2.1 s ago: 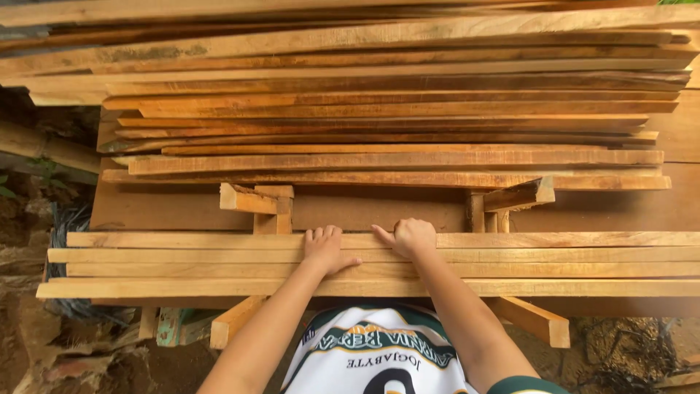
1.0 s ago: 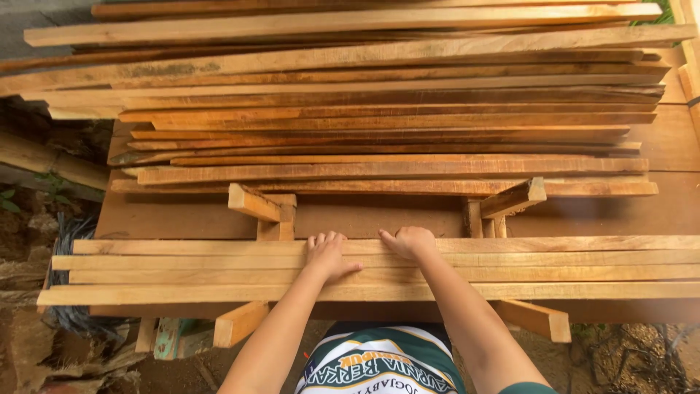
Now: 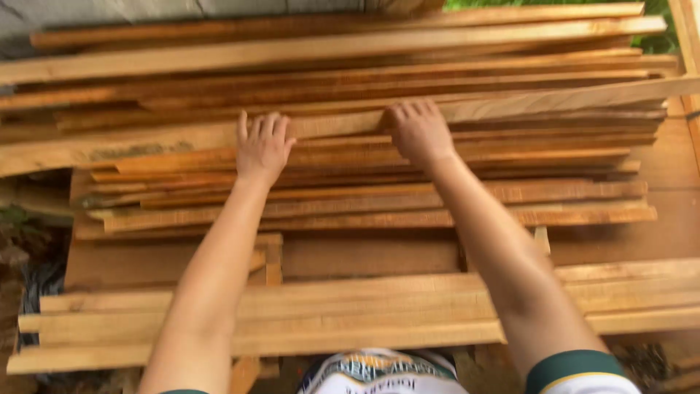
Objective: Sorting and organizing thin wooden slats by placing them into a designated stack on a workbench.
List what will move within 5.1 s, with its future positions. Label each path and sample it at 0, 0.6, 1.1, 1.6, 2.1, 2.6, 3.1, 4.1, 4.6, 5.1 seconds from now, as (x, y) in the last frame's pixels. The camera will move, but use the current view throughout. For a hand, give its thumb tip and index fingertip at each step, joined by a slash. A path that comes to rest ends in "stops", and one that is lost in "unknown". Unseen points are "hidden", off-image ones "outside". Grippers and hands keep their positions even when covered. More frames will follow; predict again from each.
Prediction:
long pale wooden slat with dark stain: (350, 123) (359, 289) (353, 344) (353, 352) (359, 351) (360, 348) (360, 349) (355, 345) (352, 348) (358, 345)
left hand: (293, 142)/(283, 122) (337, 289)/(329, 263) (339, 344)/(335, 321) (345, 364)/(332, 334) (342, 362)/(334, 333) (339, 357)/(330, 335) (338, 359)/(336, 325) (334, 341)/(342, 325) (333, 349)/(338, 324) (335, 352)/(334, 329)
right hand: (390, 135)/(392, 110) (406, 284)/(413, 259) (399, 345)/(402, 325) (394, 348)/(403, 333) (385, 353)/(398, 333) (389, 352)/(404, 336) (386, 356)/(391, 332) (383, 354)/(388, 332) (377, 358)/(381, 337) (382, 354)/(386, 331)

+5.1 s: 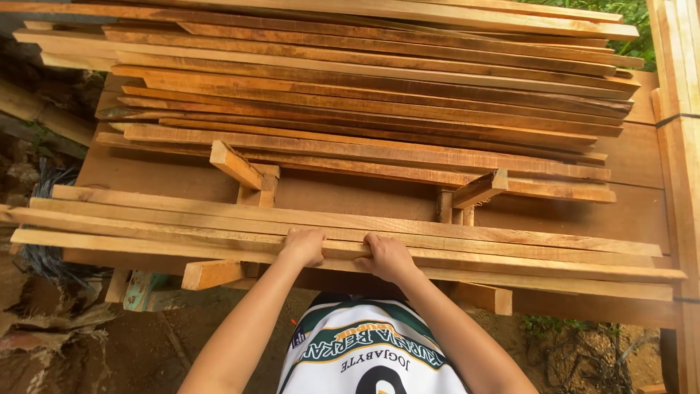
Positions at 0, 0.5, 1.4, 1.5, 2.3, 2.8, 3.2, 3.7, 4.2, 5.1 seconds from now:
long pale wooden slat with dark stain: (341, 248) (346, 249) (339, 243) (339, 240) (341, 232) (346, 246) stops
orange wooden slat: (366, 93) (366, 93) (366, 93) (366, 93) (366, 93) (366, 93) (372, 95) (370, 136) (370, 138) (360, 223)
left hand: (319, 262)/(321, 244) (322, 263)/(324, 238) (326, 267)/(326, 235) (327, 264)/(326, 232) (334, 180)/(325, 158) (333, 104)/(316, 74) (320, 112)/(315, 92) (319, 149)/(310, 132) (308, 140)/(304, 121) (307, 233)/(306, 216)
right hand: (361, 262)/(368, 245) (362, 256)/(366, 242) (348, 217)/(363, 213) (348, 215)/(362, 210) (365, 156)/(376, 138) (389, 111)/(415, 89) (395, 122)/(415, 94) (396, 160)/(413, 135) (408, 155)/(415, 130) (386, 237)/(394, 222)

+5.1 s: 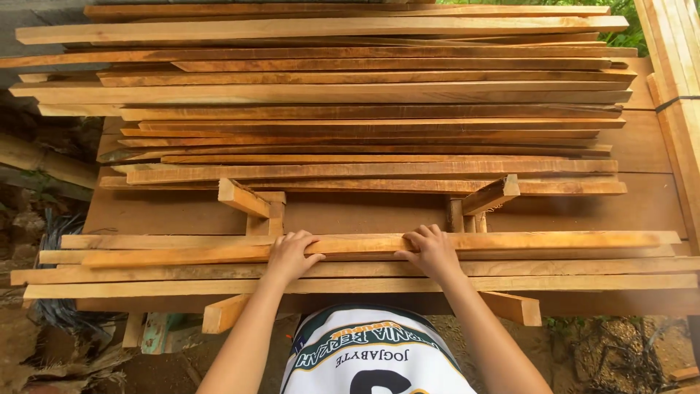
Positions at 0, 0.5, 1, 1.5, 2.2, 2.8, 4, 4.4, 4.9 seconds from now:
brown wooden slat with saw marks: (372, 170) (372, 170) (372, 170) (372, 170) (372, 170) (372, 170) (377, 173) (375, 140) (367, 216)
left hand: (320, 259)/(318, 241) (326, 266)/(318, 244) (325, 267)/(318, 246) (324, 267)/(318, 244) (341, 294)/(323, 246) (340, 293)/(323, 245) (327, 183)/(324, 168) (341, 158)/(333, 123) (344, 231)/(342, 210)
right hand: (399, 255)/(406, 239) (399, 258)/(403, 245) (396, 263)/(403, 245) (390, 260)/(394, 241) (371, 243)/(386, 237) (354, 246)/(383, 241) (390, 180)/(394, 164) (395, 150)/(404, 128) (381, 224)/(386, 204)

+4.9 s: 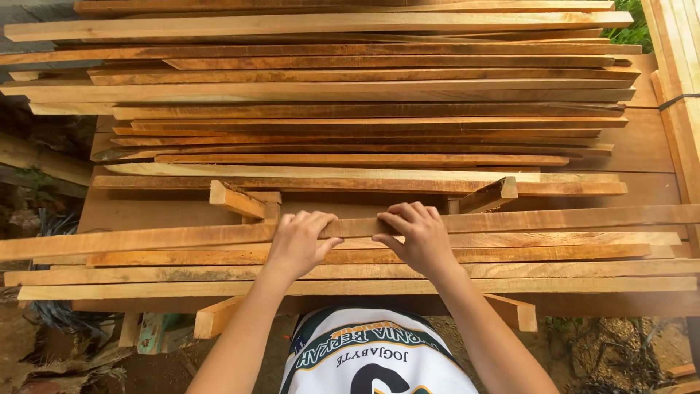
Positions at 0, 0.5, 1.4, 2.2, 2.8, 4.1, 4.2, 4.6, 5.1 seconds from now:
brown wooden slat with saw marks: (361, 228) (365, 248) (362, 248) (357, 248) (359, 252) (351, 244) stops
left hand: (337, 242)/(335, 220) (334, 255)/(333, 238) (339, 266)/(328, 242) (338, 266)/(330, 241) (346, 289)/(328, 242) (346, 298)/(346, 249) stops
right hand: (375, 236)/(380, 216) (367, 256)/(368, 238) (368, 255)/(371, 241) (360, 253)/(366, 235) (356, 262)/(362, 240) (351, 249)/(373, 246) (354, 249)/(361, 236) stops

